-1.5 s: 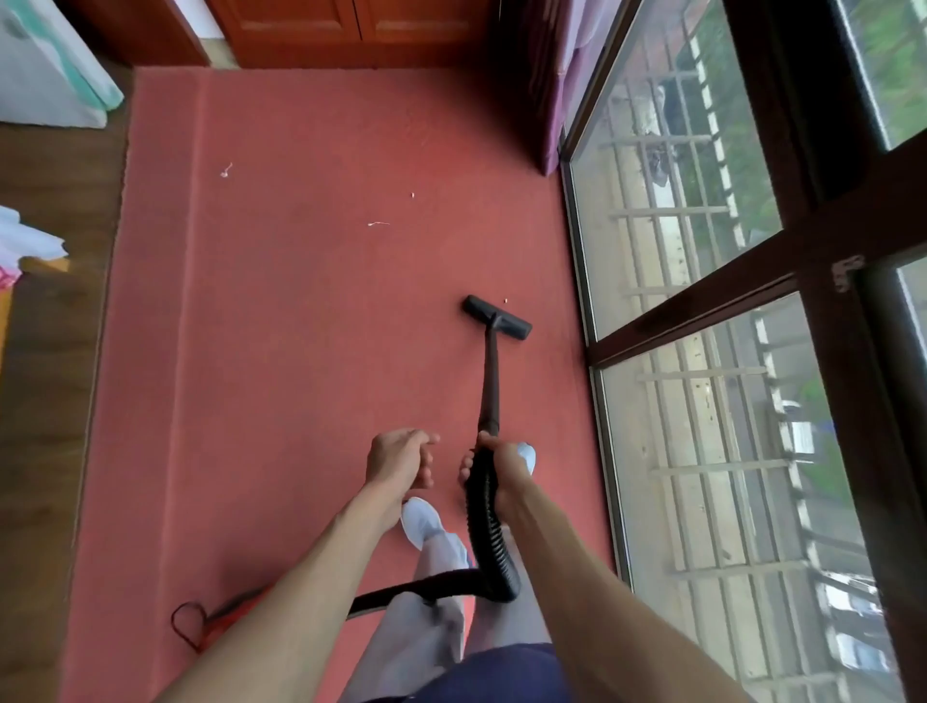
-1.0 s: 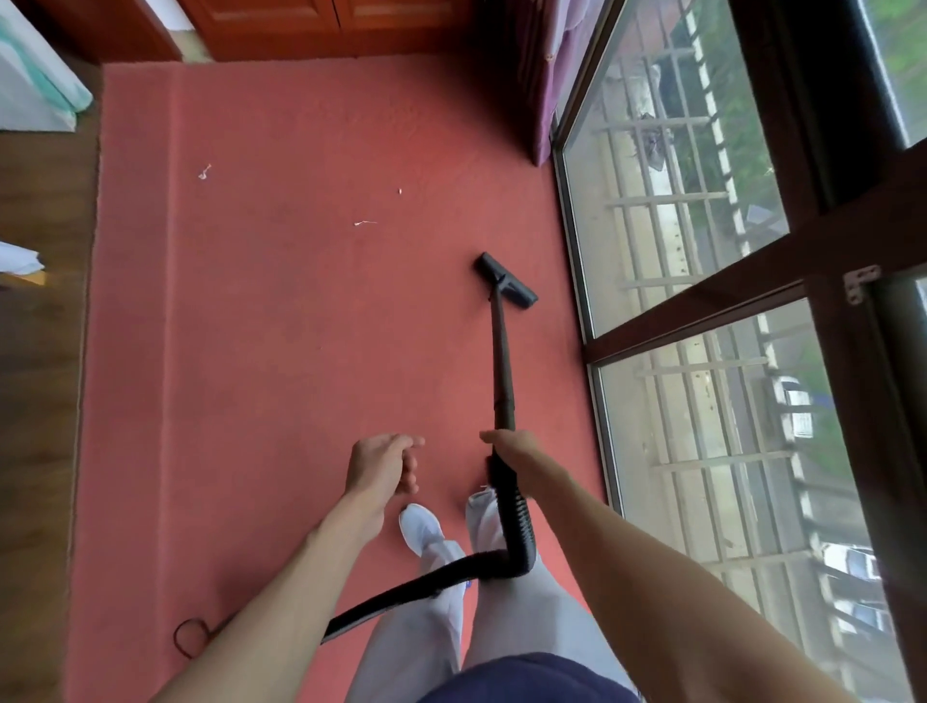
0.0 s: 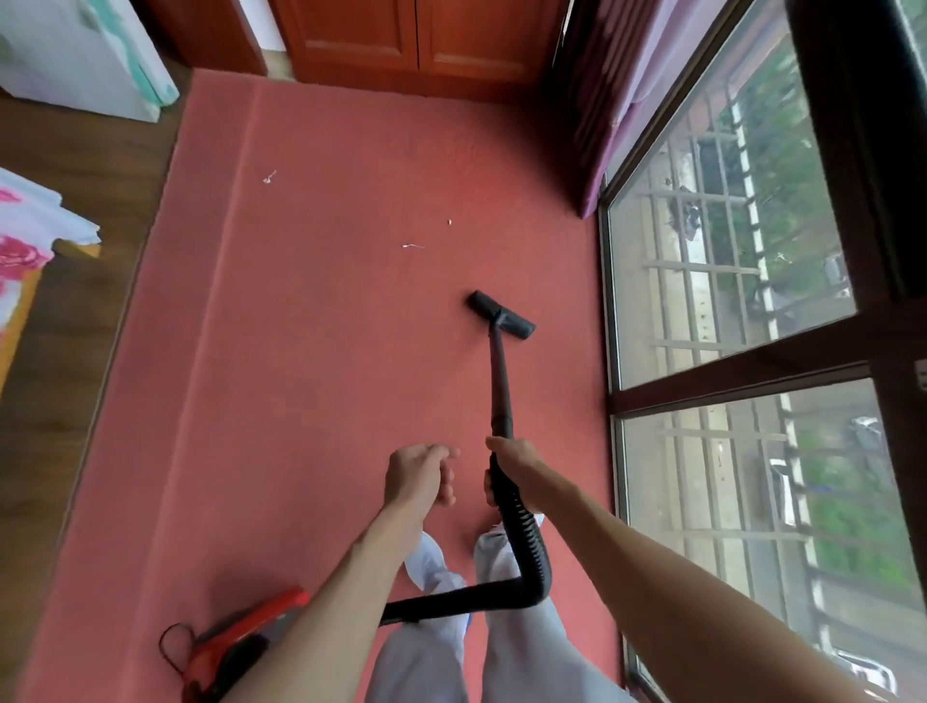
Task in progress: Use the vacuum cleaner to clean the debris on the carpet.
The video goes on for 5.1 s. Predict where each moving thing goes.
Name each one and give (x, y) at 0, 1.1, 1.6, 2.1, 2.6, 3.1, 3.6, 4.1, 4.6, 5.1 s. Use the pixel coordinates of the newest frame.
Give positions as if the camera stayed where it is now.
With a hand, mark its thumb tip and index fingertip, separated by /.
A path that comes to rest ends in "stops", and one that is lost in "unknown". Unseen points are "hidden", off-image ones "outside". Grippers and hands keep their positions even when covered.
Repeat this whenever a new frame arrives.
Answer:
black vacuum wand with floor nozzle and hose: (500, 394) (436, 262) (395, 293) (373, 304) (386, 257) (443, 309) (501, 256) (448, 298) (381, 333) (314, 439)
left hand: (443, 458)/(462, 457) (388, 308)/(402, 307) (355, 316)/(371, 313) (318, 353)/(334, 348) (307, 334)/(322, 331) (356, 312)/(373, 311) (418, 296)/(431, 297) (416, 351)/(425, 357) (383, 377)/(394, 393) (384, 466)/(399, 483)
right hand: (486, 446)/(493, 461) (435, 314)/(436, 326) (402, 350)/(402, 358) (372, 372)/(376, 379) (366, 284)/(371, 287) (439, 363)/(421, 384) (489, 297)/(484, 308) (430, 355)/(426, 380) (378, 391)/(375, 420) (373, 498)/(378, 523)

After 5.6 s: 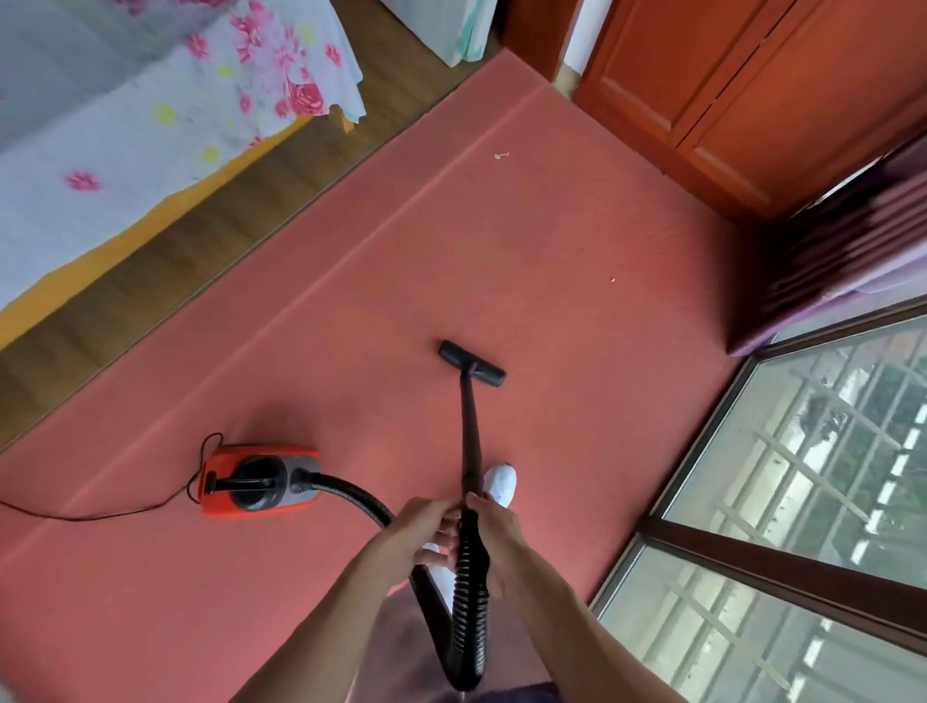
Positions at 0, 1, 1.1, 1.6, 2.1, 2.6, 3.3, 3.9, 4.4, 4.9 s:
black vacuum wand with floor nozzle and hose: (471, 442) (499, 350) (508, 330) (499, 339) (503, 357) (481, 372) (497, 359) (665, 269) (707, 285) (711, 275)
red and grey vacuum cleaner canister: (259, 481) (259, 481) (259, 481) (259, 481) (259, 481) (259, 481) (259, 481) (259, 481) (541, 339) (555, 315)
left hand: (465, 502)/(471, 521) (448, 422)/(457, 427) (445, 417)/(457, 419) (461, 372)/(471, 371) (458, 367)/(464, 365) (423, 388)/(433, 388) (407, 406)/(414, 406) (577, 339)/(584, 340) (670, 314)/(676, 319) (688, 297)/(686, 307)
right hand: (462, 504)/(451, 510) (490, 410)/(486, 406) (498, 382)/(494, 377) (484, 395)/(477, 394) (485, 414)/(480, 411) (464, 436)/(461, 428) (484, 412)/(476, 419) (657, 323)/(651, 324) (717, 340)/(709, 345) (709, 321)/(696, 324)

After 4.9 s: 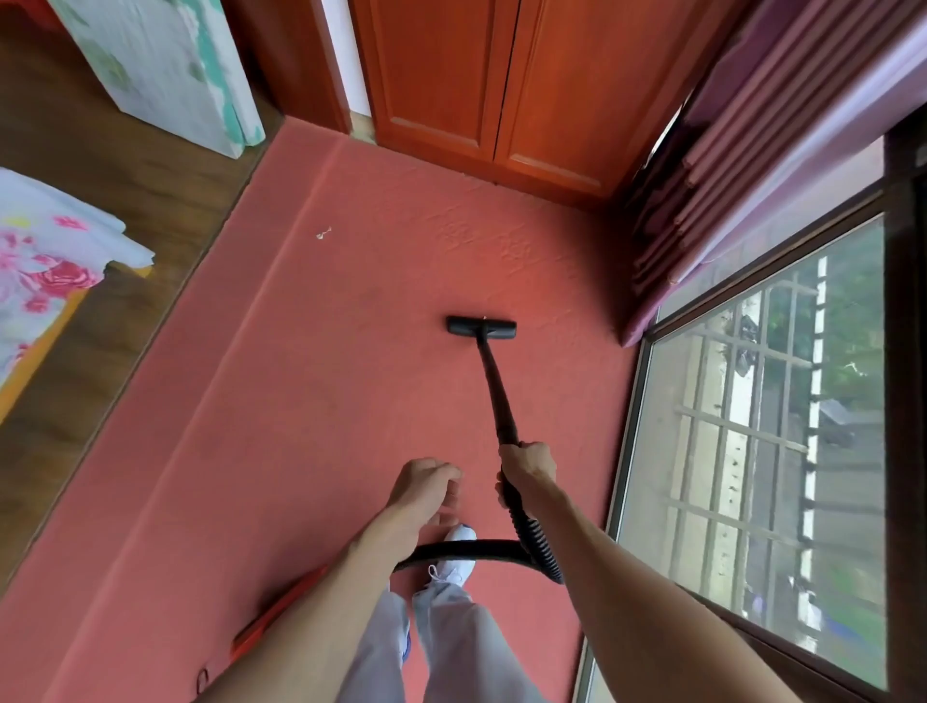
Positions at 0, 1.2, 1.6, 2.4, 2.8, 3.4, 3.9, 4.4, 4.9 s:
black vacuum wand with floor nozzle and hose: (498, 399) (507, 292) (503, 323) (282, 327) (243, 278) (218, 210) (207, 265) (176, 292) (126, 385)
red and grey vacuum cleaner canister: (275, 620) (364, 492) (317, 564) (275, 629) stops
left hand: (458, 475)/(463, 481) (442, 349)/(451, 350) (482, 323)/(493, 327) (250, 375)/(263, 370) (209, 365)/(210, 359) (141, 287)/(153, 280) (136, 350)/(139, 342) (91, 409)/(93, 403) (93, 430)/(94, 420)
right hand: (510, 460)/(502, 463) (503, 347)/(499, 352) (499, 381)/(490, 402) (302, 372)/(309, 379) (257, 320)/(261, 330) (210, 259)/(204, 272) (215, 317)/(222, 328) (193, 342)/(209, 348) (150, 427)/(183, 435)

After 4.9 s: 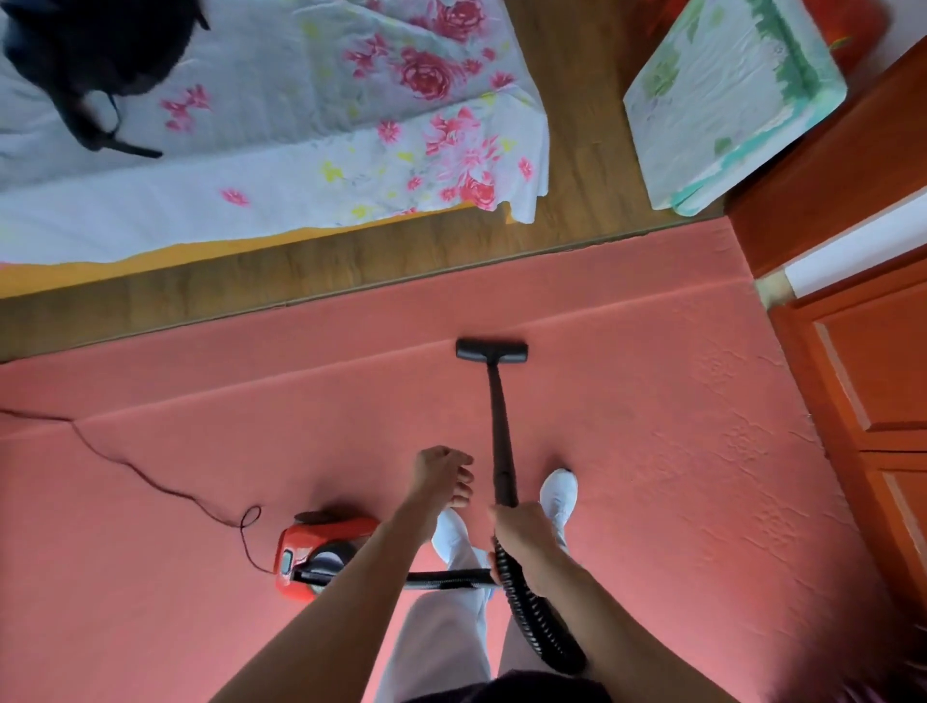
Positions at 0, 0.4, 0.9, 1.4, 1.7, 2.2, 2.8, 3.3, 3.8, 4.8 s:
black vacuum wand with floor nozzle and hose: (501, 442) (464, 441) (332, 434) (362, 459) (359, 465) (497, 409) (604, 337) (673, 293) (658, 300) (554, 224)
left hand: (462, 467)/(472, 468) (398, 496)/(410, 491) (330, 536)/(343, 532) (336, 540)/(349, 535) (345, 524)/(359, 519) (456, 479)/(470, 476) (526, 442)/(538, 445) (595, 396)/(607, 399) (621, 336)/(632, 342) (493, 209)/(500, 213)
right hand: (490, 509)/(491, 523) (478, 513)/(485, 526) (366, 482)/(368, 482) (414, 515)/(409, 511) (389, 525)/(396, 526) (502, 478)/(494, 482) (570, 368)/(568, 371) (646, 338)/(644, 342) (641, 347)/(632, 351) (527, 261)/(521, 274)

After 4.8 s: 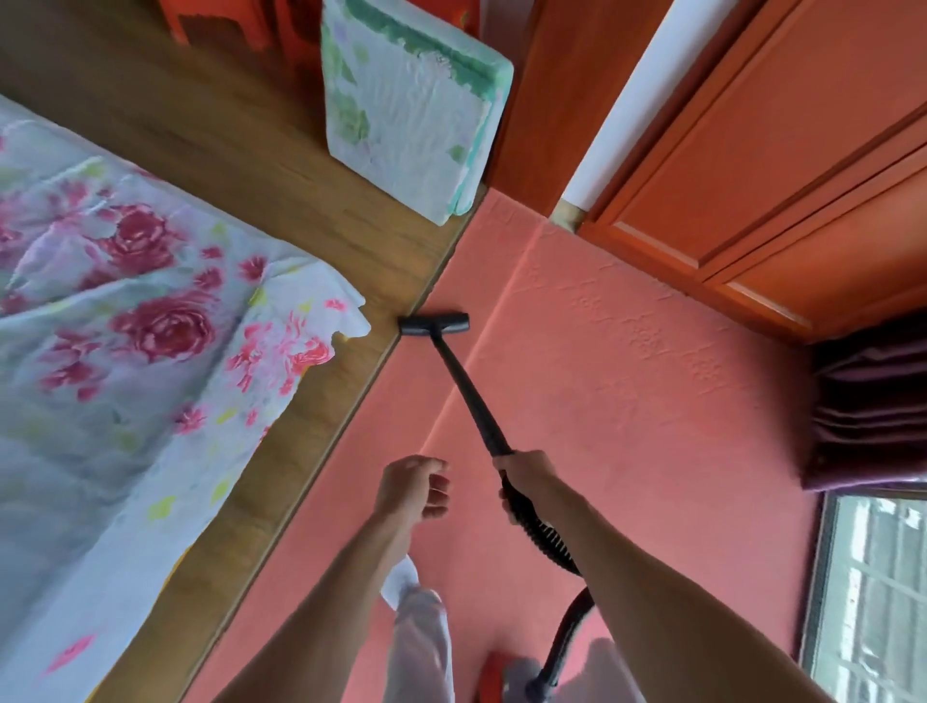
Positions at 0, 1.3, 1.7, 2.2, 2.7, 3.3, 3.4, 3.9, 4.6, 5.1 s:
black vacuum wand with floor nozzle and hose: (477, 406) (520, 309) (558, 256) (556, 276) (557, 235) (596, 340) (601, 353) (626, 284) (661, 345) (660, 441)
left hand: (437, 470)/(450, 470) (479, 316)/(489, 322) (514, 282)/(520, 288) (556, 274)/(553, 284) (517, 249)/(520, 254) (599, 295)/(605, 301) (617, 301)/(623, 308) (591, 310)/(598, 314) (622, 330)/(629, 337) (624, 374)/(630, 379)
right hand: (496, 466)/(497, 476) (511, 364)/(514, 378) (545, 302)/(547, 313) (542, 334)/(545, 349) (548, 289)/(546, 297) (591, 414)/(585, 434) (600, 433)/(598, 452) (607, 332)/(597, 345) (647, 404)/(635, 414) (628, 501)/(621, 518)

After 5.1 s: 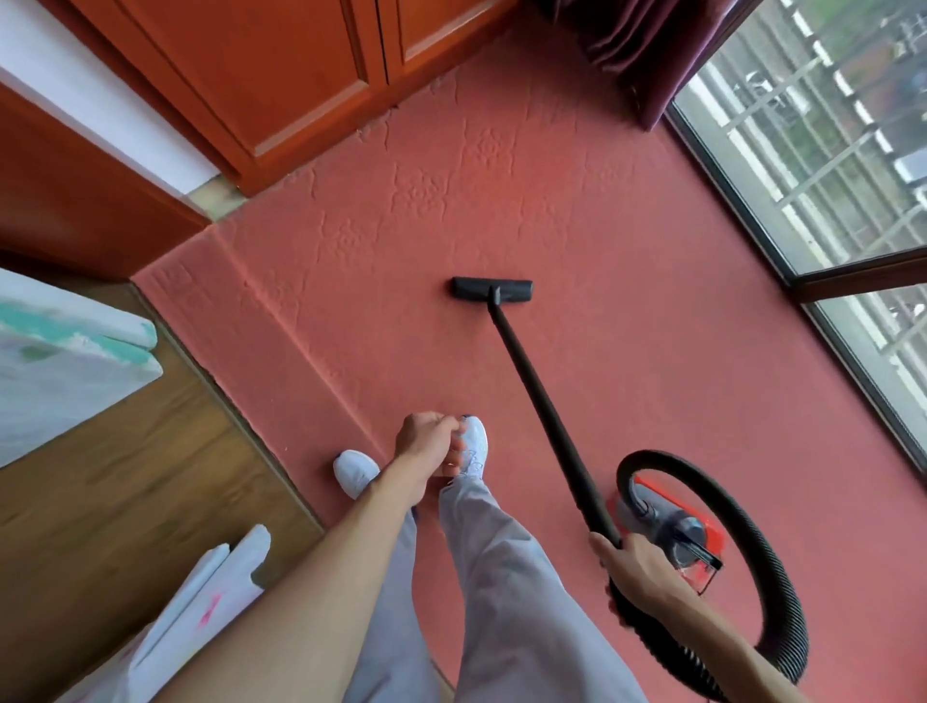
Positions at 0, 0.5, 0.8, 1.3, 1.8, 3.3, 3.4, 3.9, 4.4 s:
black vacuum wand with floor nozzle and hose: (549, 420) (544, 338) (574, 467) (566, 336) (597, 400) (686, 115) (693, 83) (711, 59) (720, 38)
left hand: (455, 431)/(465, 433) (501, 414)/(511, 420) (539, 420)/(550, 426) (559, 420)/(562, 422) (562, 361)/(569, 366) (696, 83)/(706, 88) (700, 80)/(707, 88) (683, 98)/(686, 109) (708, 64)/(712, 72)
right hand: (595, 540)/(609, 569) (561, 424)/(562, 442) (619, 595)/(628, 618) (580, 412)/(578, 429) (670, 512)/(676, 534) (715, 203)/(726, 217) (705, 164)/(713, 176) (710, 134)/(721, 149) (734, 109)/(749, 127)

